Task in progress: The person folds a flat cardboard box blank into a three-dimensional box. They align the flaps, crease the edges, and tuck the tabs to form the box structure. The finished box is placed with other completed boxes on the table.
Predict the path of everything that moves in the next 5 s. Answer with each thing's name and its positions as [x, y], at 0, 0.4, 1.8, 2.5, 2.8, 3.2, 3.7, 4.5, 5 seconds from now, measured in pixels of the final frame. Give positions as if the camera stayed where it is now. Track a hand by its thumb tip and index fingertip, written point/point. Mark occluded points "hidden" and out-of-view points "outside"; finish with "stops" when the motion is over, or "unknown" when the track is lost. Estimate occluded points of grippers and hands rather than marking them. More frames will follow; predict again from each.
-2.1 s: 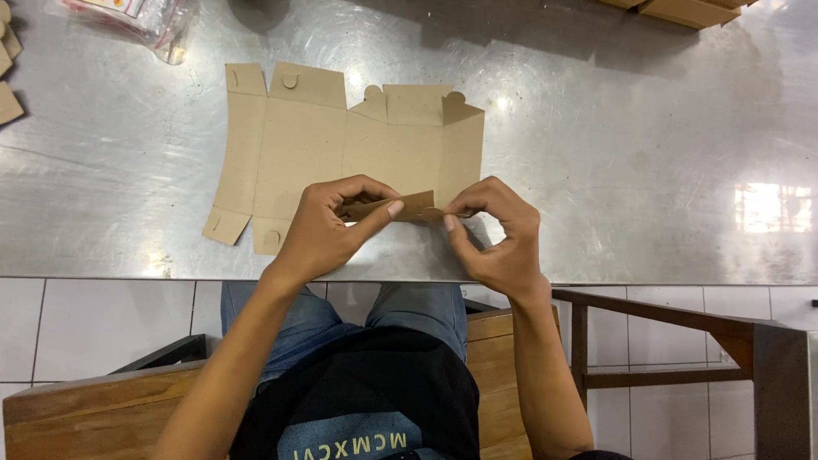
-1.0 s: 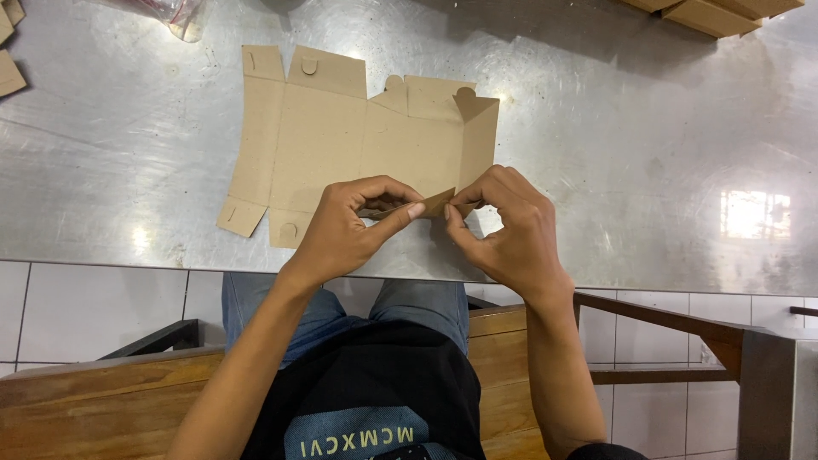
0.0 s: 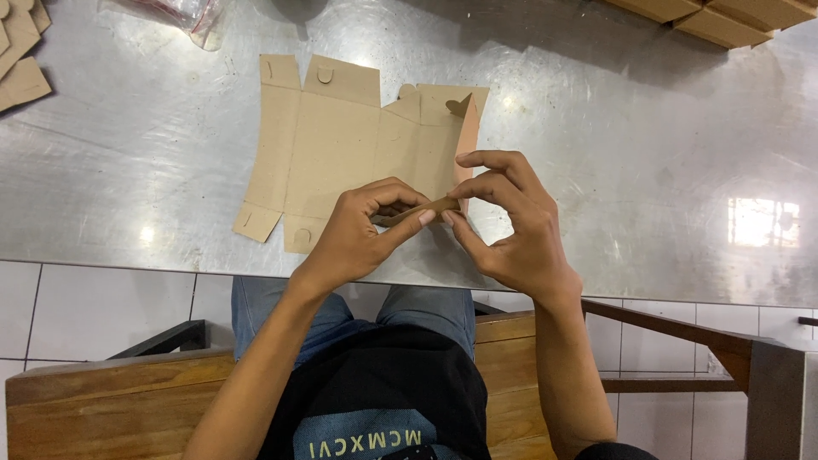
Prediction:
brown cardboard box blank: [368, 151] [366, 153] [388, 162] [388, 159] [385, 161] [374, 165] [333, 156] [315, 169] [328, 167]
left hand: [433, 215]/[438, 210] [431, 217]/[433, 213] [436, 218]/[448, 209] [438, 222]/[455, 208] [446, 249]/[457, 241] [441, 262]/[454, 208] [416, 254]/[386, 150] [315, 178]/[297, 94] [355, 183]/[342, 133]
right hand: [450, 210]/[453, 196] [478, 192]/[468, 175] [474, 224]/[493, 212] [490, 241]/[493, 242] [510, 217]/[539, 172] [501, 204]/[534, 127] [459, 159]/[466, 61] [366, 149]/[345, 122] [402, 114]/[384, 97]

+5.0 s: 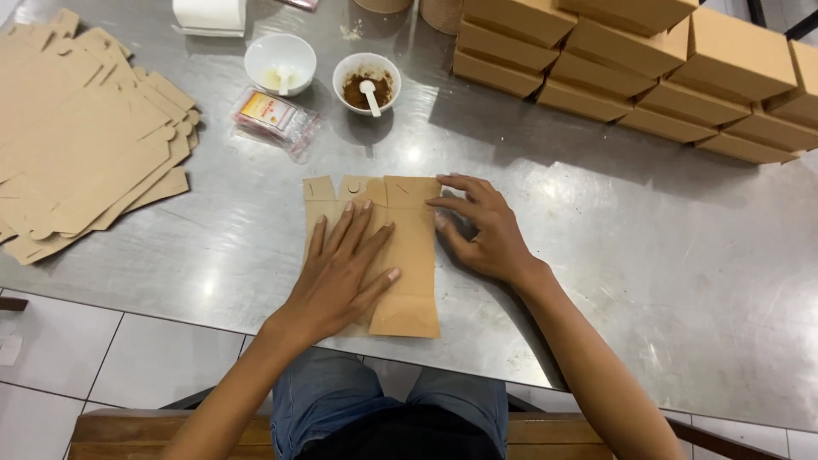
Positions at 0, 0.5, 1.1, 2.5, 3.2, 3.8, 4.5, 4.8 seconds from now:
left hand: [398, 271]/[391, 229] [387, 272]/[362, 217] [408, 248]/[402, 222] [369, 292]/[377, 195] [421, 298]/[410, 218] [391, 306]/[402, 224] [393, 305]/[401, 227] [394, 258]/[393, 228]
right hand: [441, 217]/[428, 203] [426, 235]/[418, 212] [470, 197]/[454, 192] [430, 250]/[423, 229] [434, 251]/[432, 225] [408, 317]/[423, 204] [424, 245]/[444, 177] [439, 215]/[451, 174]

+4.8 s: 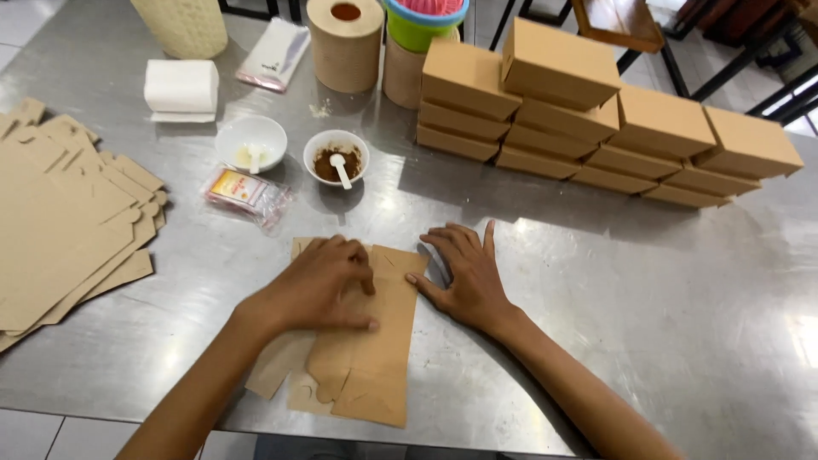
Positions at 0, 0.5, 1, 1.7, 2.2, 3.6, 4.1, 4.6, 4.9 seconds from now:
left hand: [370, 330]/[367, 298] [378, 305]/[368, 289] stops
right hand: [412, 281]/[421, 240] [402, 326]/[408, 264] [396, 375]/[400, 264] [411, 287]/[431, 224] [401, 346]/[412, 246] [408, 305]/[415, 254] [406, 319]/[407, 281] [407, 321]/[409, 281] [405, 336]/[407, 280]

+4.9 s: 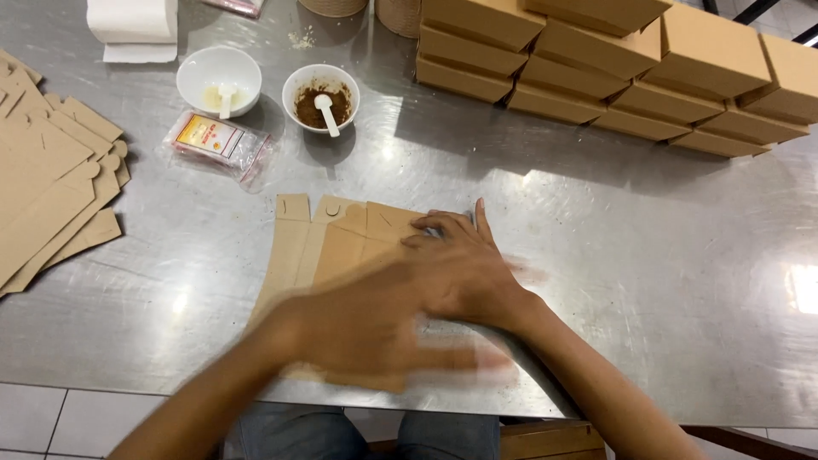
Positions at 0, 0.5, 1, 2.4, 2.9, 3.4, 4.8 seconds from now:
left hand: [470, 375]/[509, 279] [367, 340]/[391, 209] stops
right hand: [401, 303]/[404, 242] [393, 335]/[401, 241] [397, 275]/[413, 217] [391, 339]/[423, 328] [410, 268]/[428, 270] stops

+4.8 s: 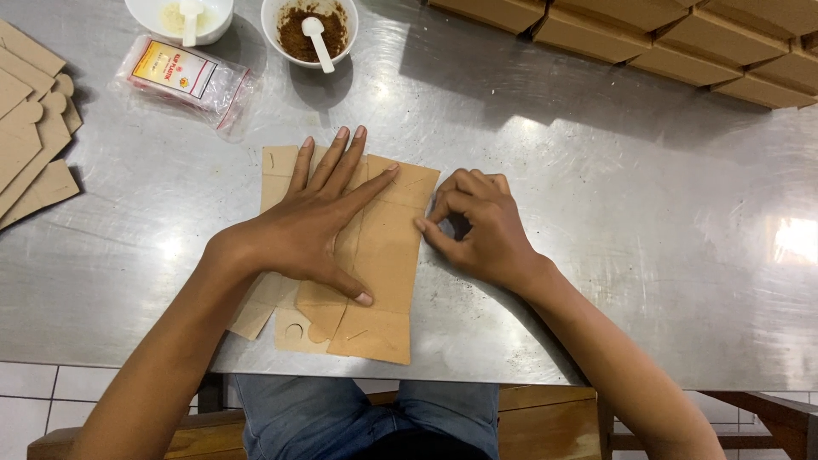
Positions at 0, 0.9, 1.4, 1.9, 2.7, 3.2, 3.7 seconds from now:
right hand: [418, 224]/[437, 227] [396, 312]/[398, 194] [402, 267]/[413, 179] [417, 215]/[435, 160] [392, 316]/[406, 185] [408, 237]/[436, 154] [415, 226]/[435, 155]

